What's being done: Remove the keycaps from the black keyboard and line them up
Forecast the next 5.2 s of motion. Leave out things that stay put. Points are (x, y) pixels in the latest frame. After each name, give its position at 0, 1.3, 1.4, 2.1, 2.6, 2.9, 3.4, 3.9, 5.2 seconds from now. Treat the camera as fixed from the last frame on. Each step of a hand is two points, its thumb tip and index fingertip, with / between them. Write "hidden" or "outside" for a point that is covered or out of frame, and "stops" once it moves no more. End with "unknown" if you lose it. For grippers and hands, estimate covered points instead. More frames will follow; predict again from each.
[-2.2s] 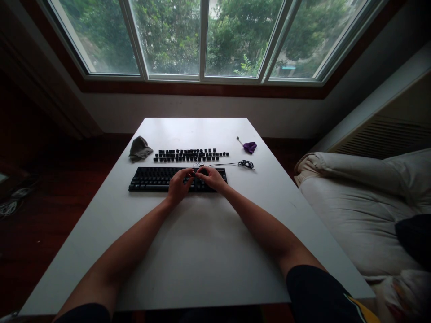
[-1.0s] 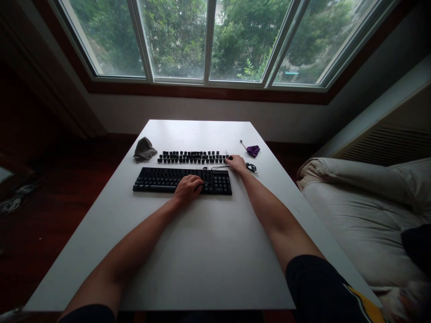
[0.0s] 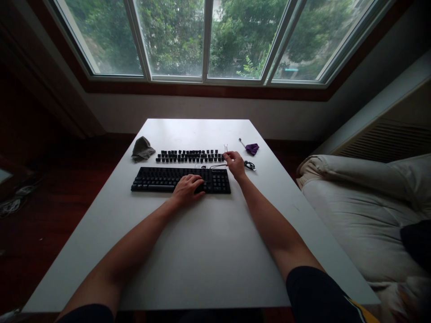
black keyboard: (181, 179) (182, 188) stops
wire keycap puller: (227, 153) (238, 164) (238, 166) (226, 168) (221, 170) (219, 175) (219, 173) (219, 170) (206, 170)
bundled black keyboard cable: (249, 165) (258, 176) (260, 179) (251, 195) stops
left hand: (203, 192)/(205, 183) (207, 201)/(210, 187) (208, 202)/(210, 188) (208, 202)/(209, 188) (208, 202)/(209, 188) (209, 201)/(209, 188) (208, 200)/(209, 187) (207, 194)/(207, 185) (203, 183)/(203, 181)
right hand: (225, 155)/(224, 155) (238, 167)/(239, 167) (238, 169)/(239, 169) (225, 168)/(224, 167) (219, 173)/(220, 170) (217, 182)/(217, 179) (217, 178)/(218, 176) (215, 175)/(218, 173) (208, 180)/(208, 179)

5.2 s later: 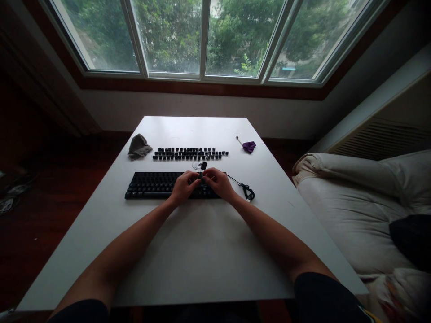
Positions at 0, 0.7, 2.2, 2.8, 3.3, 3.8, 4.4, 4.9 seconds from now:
wire keycap puller: (203, 167) (210, 170) (212, 170) (215, 167) (231, 153) (228, 152) (222, 153) (219, 165)
black keycap: (201, 176) (201, 178) (197, 180) (205, 172) (225, 158) stops
left hand: (200, 180)/(200, 178) (200, 183)/(201, 178) (197, 181)/(200, 176) (199, 183)/(201, 176) (201, 187)/(204, 185) (202, 188)/(204, 188) (207, 197)/(209, 187) (200, 198)/(201, 189)
right hand: (205, 177)/(205, 176) (207, 173)/(207, 174) (210, 176)/(209, 174) (208, 172)/(209, 172) (226, 158)/(228, 158) (225, 156)/(227, 157) (221, 156)/(219, 157) (218, 167)/(217, 166)

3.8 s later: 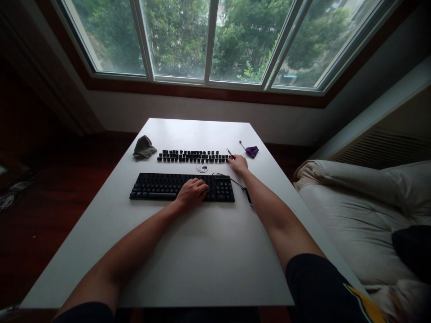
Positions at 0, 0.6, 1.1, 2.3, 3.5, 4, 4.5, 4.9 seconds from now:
wire keycap puller: (232, 156) (227, 157) (223, 169) (219, 175) (222, 171) (221, 172) (224, 172) (218, 173)
left hand: (206, 191)/(208, 191) (211, 200)/(213, 190) (204, 201)/(206, 192) (203, 201)/(201, 190) (206, 192)/(206, 189) (206, 194)/(207, 191) (206, 187)/(206, 184) (205, 187)/(205, 181)
right hand: (229, 160)/(231, 161) (226, 160)/(223, 160) (223, 171)/(222, 170) (217, 179)/(216, 179) (220, 172)/(221, 174) (220, 172)/(220, 174) (219, 179)/(221, 175) (215, 182)/(215, 180)

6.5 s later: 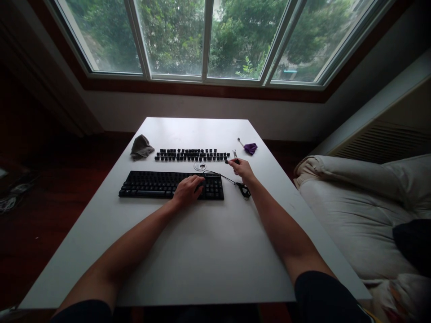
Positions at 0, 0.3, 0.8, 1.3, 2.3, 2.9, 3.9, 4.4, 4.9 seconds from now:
wire keycap puller: (236, 160) (234, 160) (217, 169) (210, 176) (236, 154) (234, 155) (226, 159) (220, 162) (216, 166)
black keycap: (227, 162) (225, 164) (209, 176) (203, 178) (227, 159) stops
right hand: (228, 161)/(230, 163) (226, 163)/(229, 165) (211, 177)/(212, 178) (206, 182)/(206, 185) (229, 158)/(230, 159) (231, 159)/(232, 159) unknown

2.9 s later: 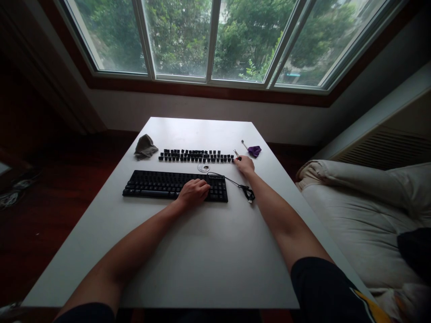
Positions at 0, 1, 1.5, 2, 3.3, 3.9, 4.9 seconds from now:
wire keycap puller: (238, 157) (231, 161) (226, 164) (221, 168) (222, 170) (211, 172) (214, 174)
left hand: (208, 191)/(209, 190) (210, 193)/(210, 189) (207, 191)/(208, 187) (207, 191)/(208, 186) (206, 190)/(207, 186) (205, 184)/(205, 180) (203, 182)/(204, 179)

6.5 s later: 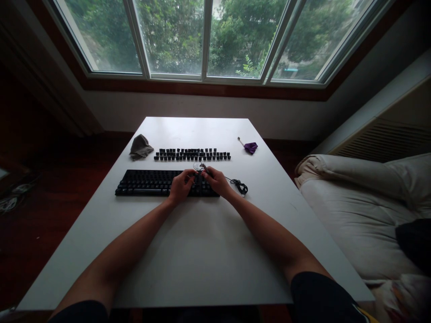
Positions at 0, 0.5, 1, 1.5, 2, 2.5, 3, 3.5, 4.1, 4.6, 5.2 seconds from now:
wire keycap puller: (206, 170) (205, 173) (208, 170) (244, 155) (239, 155) (239, 156) (242, 154) (228, 153) (224, 157) (220, 165) (217, 169)
black keycap: (195, 175) (198, 176) (202, 173) (237, 158) (234, 158) stops
left hand: (194, 177)/(196, 173) (196, 179)/(197, 176) (196, 180)/(198, 174) (199, 184)/(202, 183) stops
right hand: (204, 175)/(203, 176) (201, 179)/(201, 177) (205, 173)/(206, 172) (239, 158)/(241, 160) (235, 158)/(237, 158) (237, 157)/(237, 158) (239, 155)/(240, 156) (229, 153)/(227, 155) (224, 158)/(220, 155) (217, 167)/(218, 169) (215, 172)/(214, 173)

